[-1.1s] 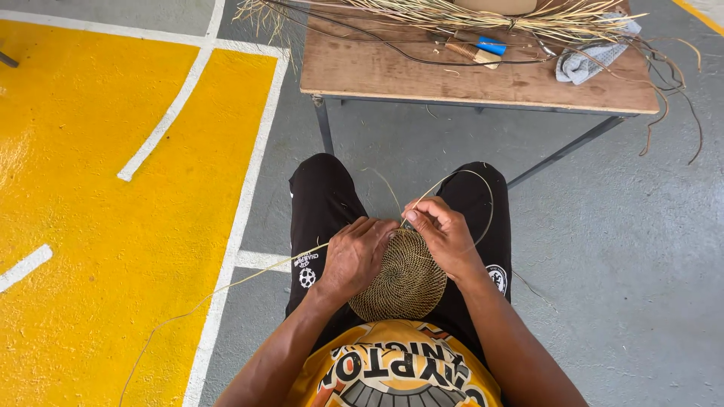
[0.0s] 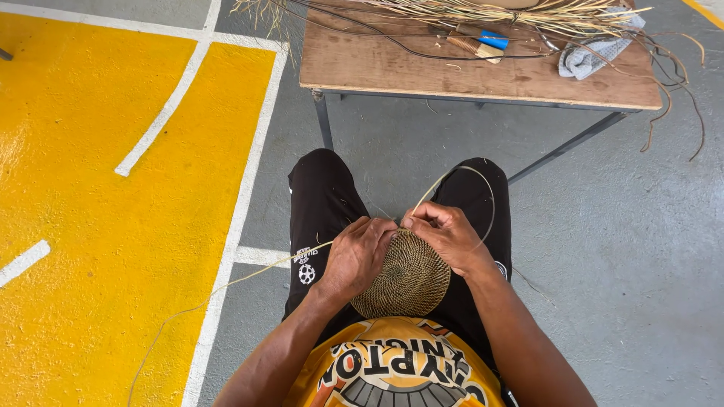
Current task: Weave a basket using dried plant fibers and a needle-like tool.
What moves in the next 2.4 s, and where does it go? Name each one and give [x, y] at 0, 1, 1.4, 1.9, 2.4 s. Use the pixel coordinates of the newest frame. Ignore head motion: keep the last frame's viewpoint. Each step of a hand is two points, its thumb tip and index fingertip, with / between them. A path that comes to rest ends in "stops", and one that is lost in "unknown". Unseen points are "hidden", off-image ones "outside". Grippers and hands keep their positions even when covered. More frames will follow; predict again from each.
thin dried weaving fiber strand: [469, 168] [470, 175] [466, 170] [430, 166] [423, 154]
right hand: [407, 224]/[403, 226] [410, 226]/[408, 229] [413, 221]/[406, 225] [404, 248]/[401, 239] [397, 263]/[386, 255]

